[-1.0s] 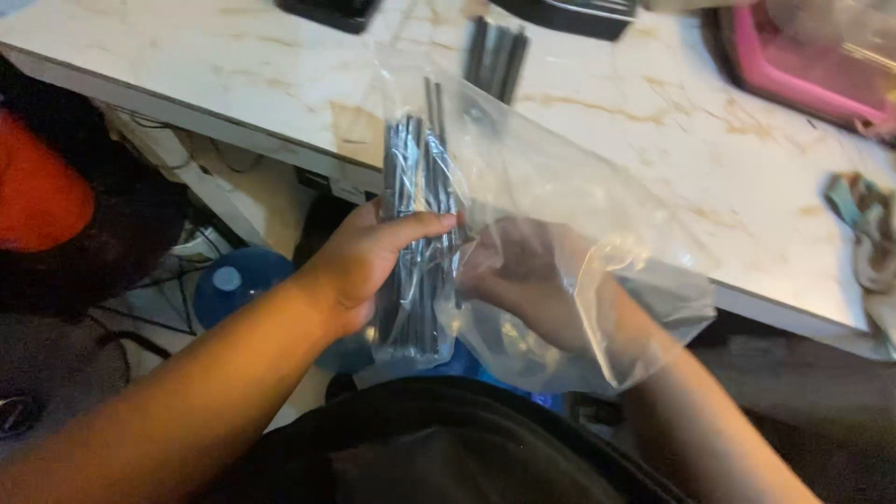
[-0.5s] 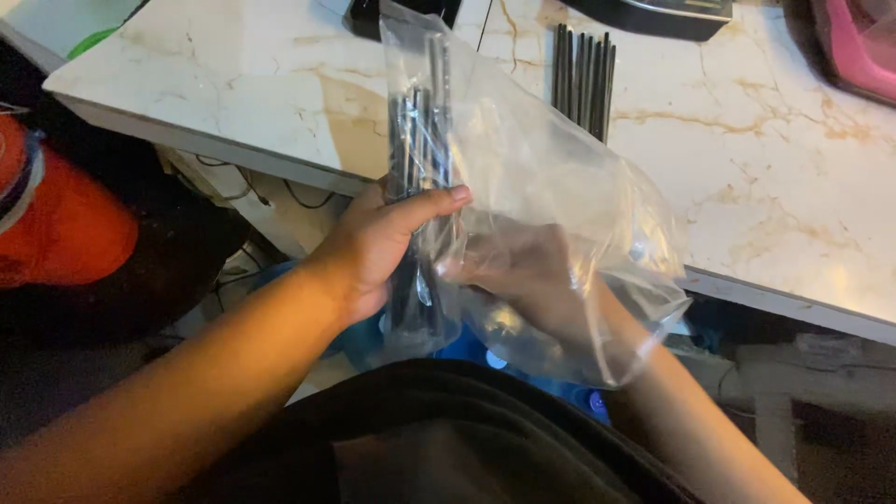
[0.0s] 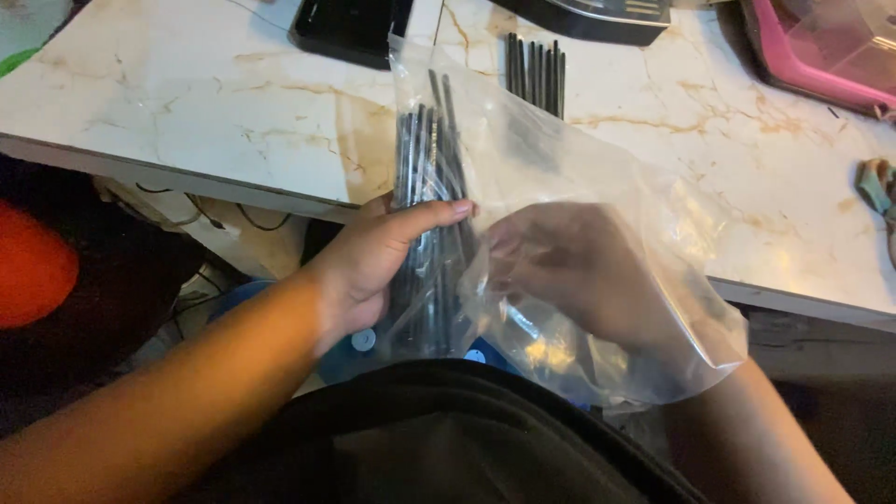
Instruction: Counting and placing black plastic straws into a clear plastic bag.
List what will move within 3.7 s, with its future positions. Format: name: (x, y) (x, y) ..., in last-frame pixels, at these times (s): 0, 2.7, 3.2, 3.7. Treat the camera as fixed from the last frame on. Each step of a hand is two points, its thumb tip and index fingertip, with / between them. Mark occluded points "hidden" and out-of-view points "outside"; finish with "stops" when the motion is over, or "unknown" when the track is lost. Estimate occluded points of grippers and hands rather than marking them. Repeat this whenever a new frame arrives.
clear plastic bag: (553, 231) (460, 180) (410, 168) (362, 185)
bundle of black straws: (427, 231) (342, 236) (281, 222) (264, 241)
left hand: (460, 208)/(469, 213) (363, 225)/(378, 224) (299, 212)/(319, 201) (283, 221)/(305, 206)
right hand: (501, 274)/(490, 254) (753, 49)/(708, 89) (578, 84)/(580, 80) (532, 106)/(569, 99)

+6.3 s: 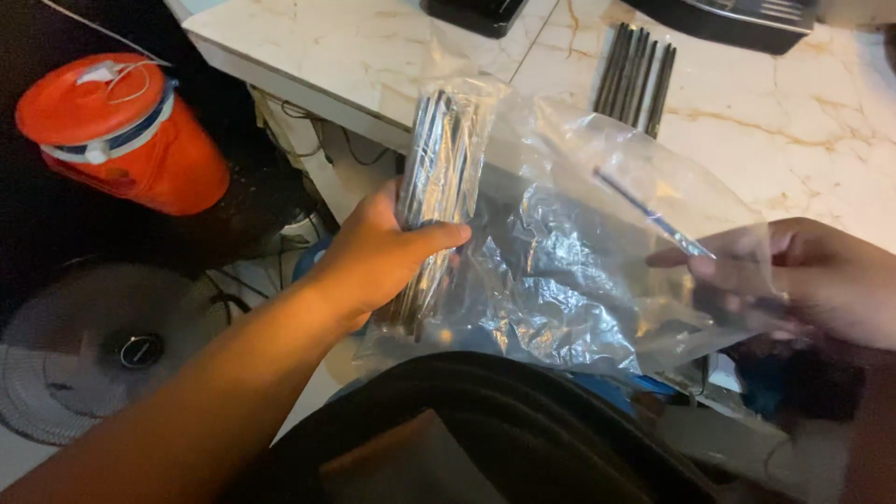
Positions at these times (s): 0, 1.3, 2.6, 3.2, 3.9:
clear plastic bag: (567, 231) (581, 244) (499, 168) (496, 165) (491, 160)
bundle of black straws: (434, 210) (447, 221) (316, 215) (316, 209) (333, 204)
black plastic straw: (675, 234) (476, 218) hidden hidden hidden
left hand: (464, 231)/(454, 200) (478, 219)/(485, 202) (336, 201)/(357, 205) (338, 196)/(360, 198) (358, 191)/(376, 194)
right hand: (694, 264)/(678, 271) (496, 241)/(494, 245) (709, 102)/(691, 48) (797, 52)/(780, 32) (711, 160)/(716, 162)

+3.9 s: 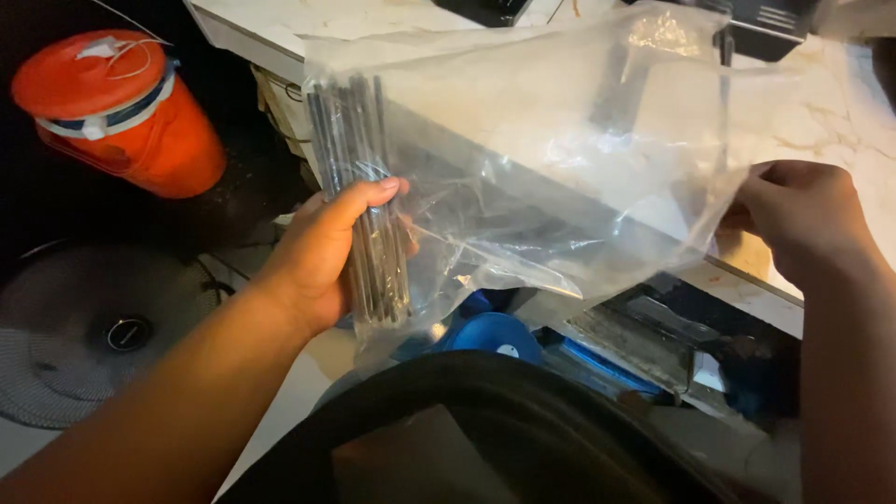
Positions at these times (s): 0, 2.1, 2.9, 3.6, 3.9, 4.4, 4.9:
clear plastic bag: (518, 168) (660, 240) (588, 240) (600, 228) (651, 233) (629, 250) (615, 252)
bundle of black straws: (361, 199) (473, 212) (484, 217) (460, 209) (487, 218) (484, 216) (479, 225)
black plastic straw: (722, 147) (699, 221) (516, 181) (490, 167) (568, 212) (529, 218) (557, 241)
left hand: (388, 188)/(402, 193) (510, 210)/(506, 215) (528, 227)/(520, 215) (501, 210)/(502, 207) (512, 229)/(519, 227) (508, 210)/(544, 224) (507, 225)/(520, 223)
right hand: (728, 186)/(733, 187) (784, 327)/(763, 320) (544, 292)/(538, 300) (852, 238)/(646, 218) outside/(777, 196) (618, 283)/(564, 251) (557, 228)/(550, 244)

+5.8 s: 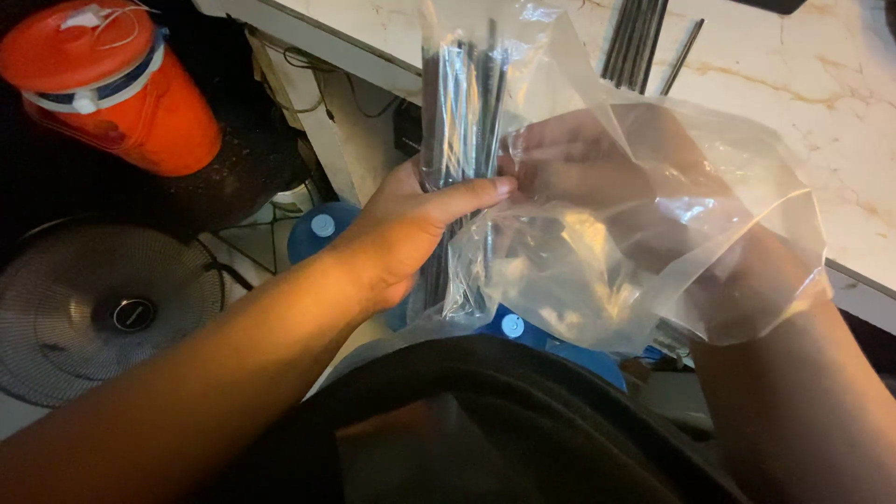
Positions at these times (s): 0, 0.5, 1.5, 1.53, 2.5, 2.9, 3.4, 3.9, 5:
clear plastic bag: (609, 203) (549, 153) (661, 293) (661, 294) (639, 270) (618, 256) (525, 150) (486, 141) (502, 124)
bundle of black straws: (458, 175) (411, 154) (516, 211) (515, 208) (518, 185) (472, 199) (358, 183) (332, 164) (363, 114)
black plastic straw: (679, 63) (679, 63) (679, 63) (679, 63) (679, 63) (679, 63) (679, 63) (711, 92) (699, 195)
left hand: (499, 185)/(509, 173) (441, 123)/(456, 143) (560, 201)/(560, 202) (561, 199)/(561, 199) (569, 199)/(570, 200) (503, 195)/(519, 213) (377, 155)/(397, 161) (346, 131)/(368, 136) (399, 95)/(411, 108)
right hand: (520, 166)/(522, 148) (588, 244)/(529, 213) (562, 326)/(550, 328) (562, 323)/(553, 329) (517, 331)/(511, 335) (500, 315)/(514, 308) (773, 92)/(771, 34) (724, 127)/(730, 126) (759, 233)/(742, 229)

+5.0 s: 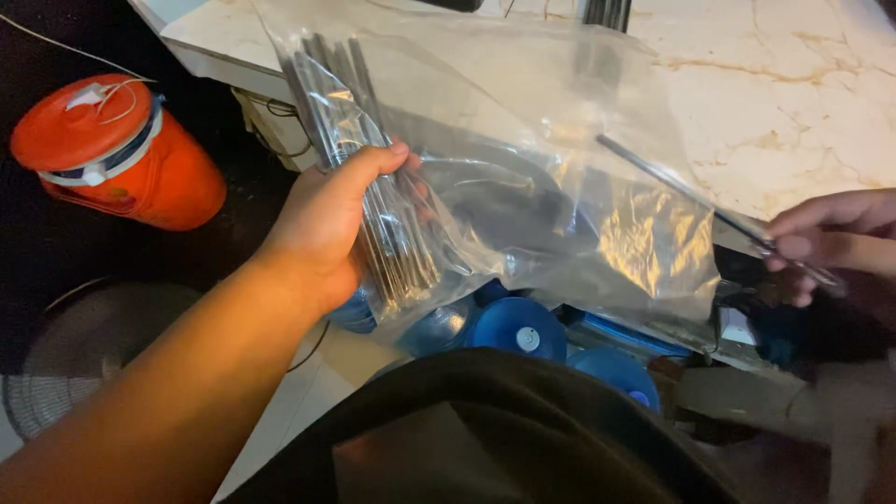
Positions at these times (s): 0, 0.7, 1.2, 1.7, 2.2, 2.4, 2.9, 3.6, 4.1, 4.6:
clear plastic bag: (497, 168) (528, 209) (545, 195) (566, 178) (560, 180) (553, 208) (559, 205) (560, 186) (564, 209) (566, 230)
bundle of black straws: (364, 171) (417, 212) (447, 208) (412, 206) (400, 213) (400, 228) (413, 231) (397, 234) (400, 251) (410, 253)
black plastic straw: (717, 213) (496, 196) (477, 156) (442, 155) (442, 180) (433, 217) hidden hidden hidden hidden
left hand: (396, 152)/(409, 161) (453, 205)/(462, 203) (493, 207)/(501, 206) (448, 190)/(465, 198) (363, 168)/(433, 193) (402, 202)/(437, 219) (434, 222)/(448, 227) (428, 219)/(466, 223) (439, 238)/(472, 247) (448, 255)/(474, 256)
right hand: (788, 248)/(768, 245) (562, 276)/(531, 256) (519, 242)/(522, 234) (730, 116)/(547, 128) (558, 197)/(477, 195) (500, 223)/(451, 240) (463, 259)/(456, 239) (394, 136)/(393, 96) (383, 148)/(386, 126) (392, 151)/(408, 143)

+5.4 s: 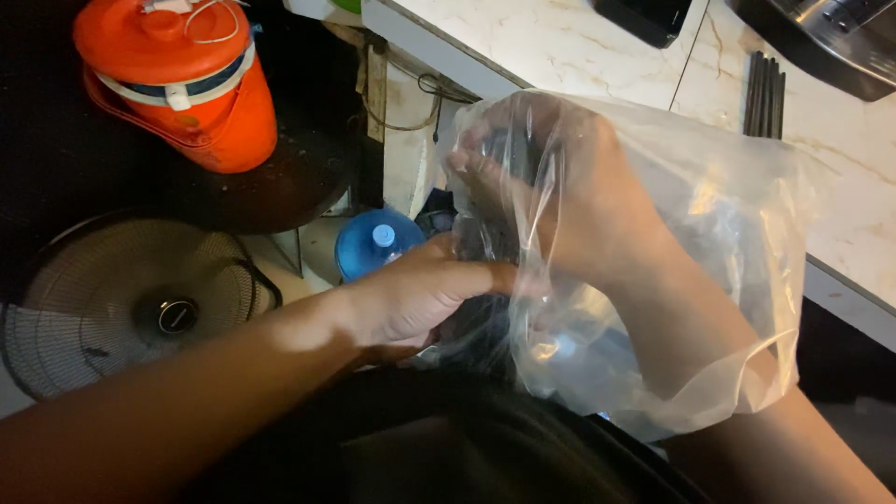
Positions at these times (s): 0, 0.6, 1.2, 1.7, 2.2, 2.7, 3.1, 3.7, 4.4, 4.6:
clear plastic bag: (630, 252) (547, 144) (564, 113) (566, 180) (571, 175) (589, 170) (581, 172) (616, 198) (693, 252) (702, 243)
bundle of black straws: (483, 252) (422, 163) (401, 145) (395, 209) (399, 196) (421, 181) (423, 167) (485, 175) (557, 209) (586, 210)
pair of black straws: hidden hidden hidden hidden (683, 65) (715, 70) (785, 229) (781, 369) (741, 242) (688, 220)
left hand: (530, 285)/(539, 277) (446, 152)/(460, 171) (430, 133)/(436, 137) (416, 189)/(430, 182) (419, 180)/(433, 171) (449, 166)/(461, 157) (455, 154)/(465, 148) (518, 162)/(517, 174) (603, 220)/(595, 226) (631, 232)/(620, 231)
right hand: (461, 171)/(479, 142) (698, 159)/(572, 153) (839, 87)/(777, 98) (683, 98)/(700, 117) (654, 73)/(686, 59) (704, 86)/(708, 104) (811, 252)/(782, 245) (812, 402)/(790, 383) (784, 328)/(745, 312) (759, 325)/(706, 284)

